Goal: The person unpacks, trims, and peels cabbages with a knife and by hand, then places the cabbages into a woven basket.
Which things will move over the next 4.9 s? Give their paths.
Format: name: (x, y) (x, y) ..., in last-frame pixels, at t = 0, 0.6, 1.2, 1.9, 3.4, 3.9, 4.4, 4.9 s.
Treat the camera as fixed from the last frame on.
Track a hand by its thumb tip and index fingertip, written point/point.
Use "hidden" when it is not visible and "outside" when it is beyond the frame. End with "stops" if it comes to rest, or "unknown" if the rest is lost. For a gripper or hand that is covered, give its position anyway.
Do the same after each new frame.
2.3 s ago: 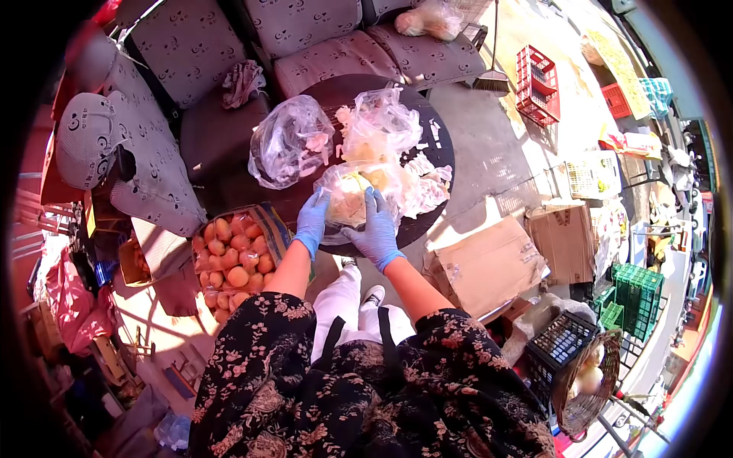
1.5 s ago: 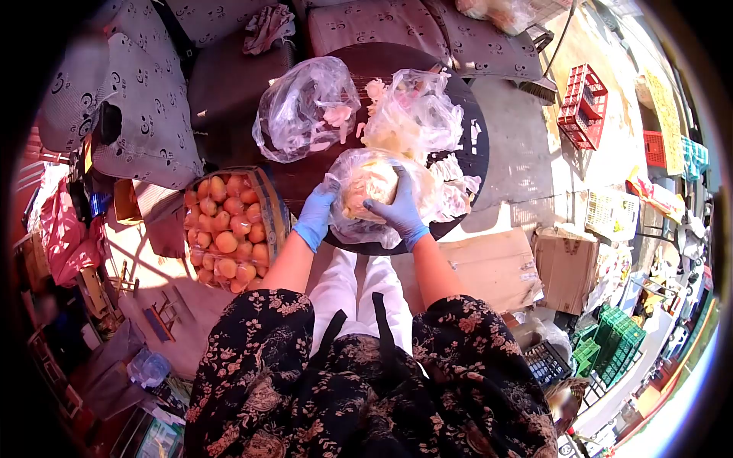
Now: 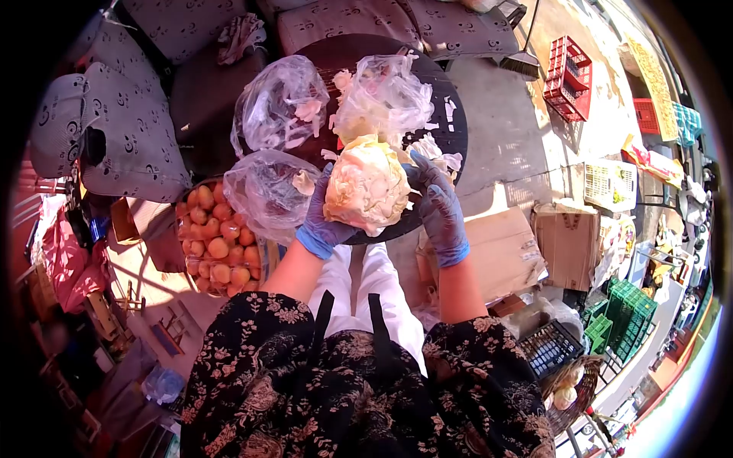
pale cabbage head: (368, 185) (369, 184) (304, 210) (312, 176) (412, 110) (416, 108) stops
kitchen knife with wooden handle: hidden hidden (396, 66) (377, 88) (426, 127) (418, 134) (418, 133) (404, 116)
clear plastic bag with leaf scraps: (384, 101) (384, 101) (344, 105) (301, 137) stops
left hand: (336, 173)/(365, 160) (328, 175)/(362, 161) (332, 226)/(315, 192) (302, 187)/(311, 161) (424, 131)/(399, 89) (426, 131)/(402, 86) stops
right hand: (436, 188)/(416, 156) (431, 177)/(418, 160) (342, 144)/(346, 124) (401, 78)/(386, 63) (456, 161)/(461, 162) (452, 162)/(461, 166) (456, 166)/(462, 167) (435, 138)/(438, 141)

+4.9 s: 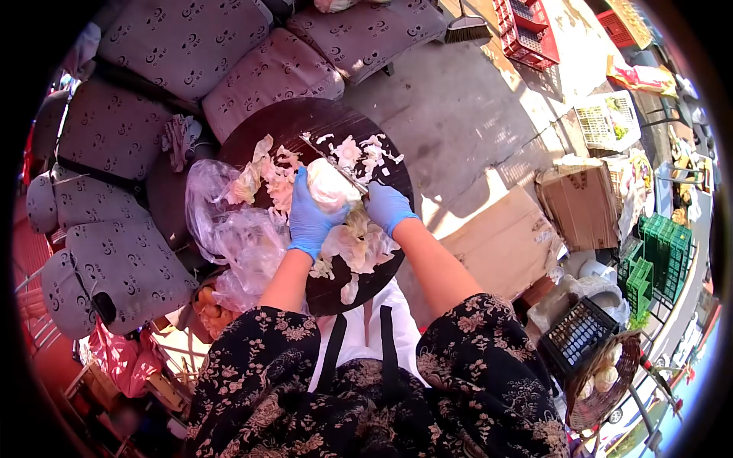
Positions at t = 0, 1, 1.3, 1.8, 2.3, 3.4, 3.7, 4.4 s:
pale cabbage head: (331, 185) (284, 229) (405, 298) (579, 389) (598, 385) hidden hidden hidden
kitchen knife with wooden handle: (341, 169) (339, 183) stops
clear plastic bag with leaf scraps: (252, 238) (252, 238) (252, 238) (252, 238) (252, 238) (252, 238) (252, 238) (244, 254)
left hand: (348, 205)/(303, 167) (229, 249)/(270, 217) (354, 291)/(374, 265) (574, 394)/(581, 372) (595, 387)/(597, 375) (350, 355)/(339, 329) (268, 333)/(236, 329) (236, 309)/(223, 300)
right hand: (367, 195)/(374, 194) (337, 252)/(352, 227) (402, 356)/(458, 295) (573, 404)/(584, 385) (592, 385)/(597, 394) (375, 359)/(383, 341) (322, 337)/(327, 313) (268, 291)/(266, 279)

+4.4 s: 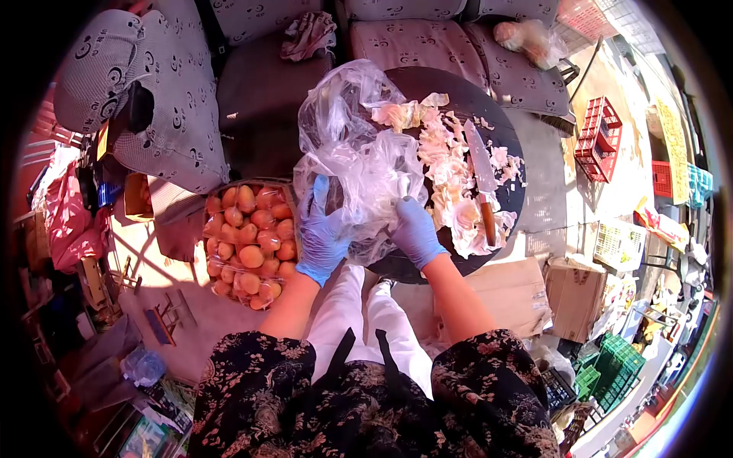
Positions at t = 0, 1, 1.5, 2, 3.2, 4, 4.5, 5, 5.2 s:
clear plastic bag: (346, 103) (353, 100) (375, 114) (364, 144) (324, 161) (247, 234) (236, 236) (241, 241) (241, 241)
clear plastic bag: (349, 208) (360, 218) (348, 236) (348, 236) (348, 236) (348, 236) (348, 236) (354, 208) (369, 199)
clear plastic bag with leaf scraps: (380, 172) (400, 200) (396, 218) (396, 218) (396, 218) (396, 218) (396, 218) (407, 217) (409, 230)
bunch of loose cabbage leaves: (452, 177) (452, 177) (452, 177) (452, 177) (452, 177) (446, 147) (439, 145) (453, 175) (453, 175)
left hand: (352, 220)/(352, 200) (328, 113)/(326, 110) (348, 129)/(355, 108) (329, 171)/(333, 165) (284, 196)/(293, 185) (234, 268)/(243, 264) (226, 265)/(198, 251) (369, 243)/(330, 213) (376, 230)/(348, 200)
right hand: (387, 222)/(395, 209) (395, 244)/(410, 220) (406, 133)/(421, 119) (437, 128)/(438, 121) (342, 152)/(350, 140) (425, 169)/(419, 168) (429, 158)/(425, 156) (380, 236)/(376, 211) (448, 212)/(450, 200)

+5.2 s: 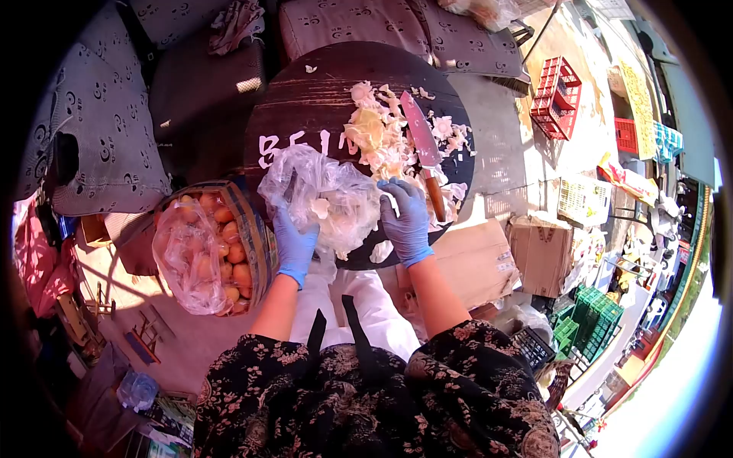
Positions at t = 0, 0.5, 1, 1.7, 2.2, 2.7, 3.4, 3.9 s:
kitchen knife with wooden handle: (424, 149) (463, 155) (419, 164) (394, 132) (487, 171) (410, 181) (424, 102) (424, 102)
clear plastic bag: (304, 192) (328, 169) (325, 170) (314, 174) (309, 189) (309, 186) (294, 190) (310, 172)
bunch of loose cabbage leaves: (384, 140) (384, 140) (391, 161) (378, 169) (387, 194) (392, 194) (407, 180) (407, 180)
left hand: (315, 224)/(282, 198) (334, 196)/(313, 165) (328, 196)/(305, 165) (325, 200)/(296, 171) (320, 205)/(299, 176) (319, 203)/(298, 175) (290, 210)/(272, 191) (313, 203)/(301, 174)
right hand: (385, 199)/(386, 185) (459, 198)/(465, 202) (431, 211)/(438, 212) (419, 172)/(425, 169) (476, 209)/(479, 214) (426, 224)/(434, 217) (427, 197)/(458, 176) (342, 215)/(357, 185)

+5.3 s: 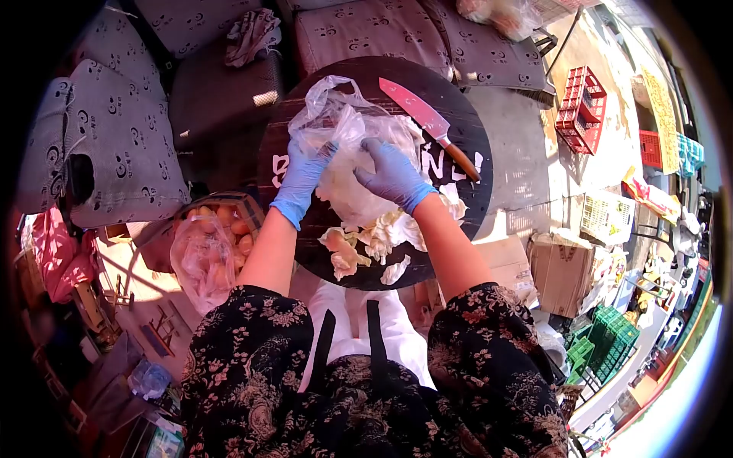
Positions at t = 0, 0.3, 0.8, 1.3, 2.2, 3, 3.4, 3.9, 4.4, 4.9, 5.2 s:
clear plastic bag: (355, 149) (364, 162) (372, 153) (394, 112) (394, 112) (394, 112) (394, 112) (394, 112) (363, 94) (250, 188) (265, 166)
bunch of loose cabbage leaves: (387, 229) (387, 229) (387, 229) (396, 222) (390, 236) (412, 111) (403, 111) (403, 111) (359, 126) (310, 147) (279, 162)
small bunch of cabbage scraps: hidden hidden hidden hidden (378, 215) (378, 215) (378, 215) (382, 206) (367, 200) stops
left hand: (334, 142)/(319, 125) (347, 167)/(334, 141) (325, 139)/(304, 119) (338, 205)/(294, 163) (395, 261)/(376, 217) (377, 128)/(378, 93) (295, 154)/(274, 132) (367, 194)/(352, 165) (353, 145)/(320, 102) (268, 191)/(268, 180) (241, 162)/(245, 163)
right hand: (359, 167)/(363, 150) (407, 123)/(426, 120) (471, 112)/(476, 122) (453, 198)/(478, 180) (388, 248)/(393, 211) (427, 134)/(454, 113) (407, 210)/(422, 183) (406, 189)/(413, 176) (368, 129)/(361, 123) (272, 154)/(276, 173) (293, 81)/(296, 69)

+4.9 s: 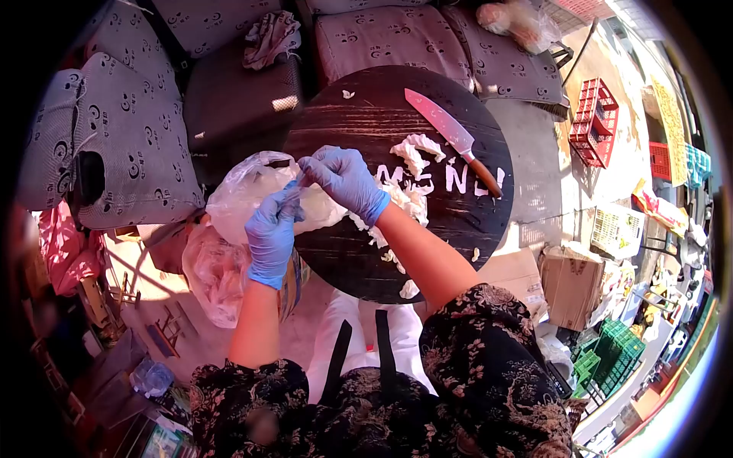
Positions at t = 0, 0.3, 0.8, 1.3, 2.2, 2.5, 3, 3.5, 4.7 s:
clear plastic bag: (273, 197) (288, 174) (343, 123) (375, 133) (370, 141) (370, 141) (370, 141) (375, 144) (368, 149)
bunch of loose cabbage leaves: (338, 158) (306, 172) (372, 121) (379, 129) (379, 129) (379, 129) (379, 129) (387, 134) (372, 138)
small bunch of cabbage scraps: (403, 200) (403, 200) (381, 224) (389, 235) (403, 225) (443, 163) (367, 140) (373, 152) (356, 148)
left hand: (294, 202)/(294, 190) (264, 170)/(268, 170) (323, 120)/(327, 122) (365, 167)/(351, 132) (397, 232)/(397, 200) (435, 183)/(436, 127) (341, 138)/(341, 111) (358, 199)/(375, 185) (375, 273)/(382, 252)
right hand: (301, 164)/(303, 184) (319, 87)/(322, 75) (394, 239)/(405, 209) (398, 202)/(412, 172) (404, 239)/(414, 205) (440, 182)/(456, 138) (386, 152)/(393, 116) (461, 197)/(464, 181) (410, 298)/(445, 275)

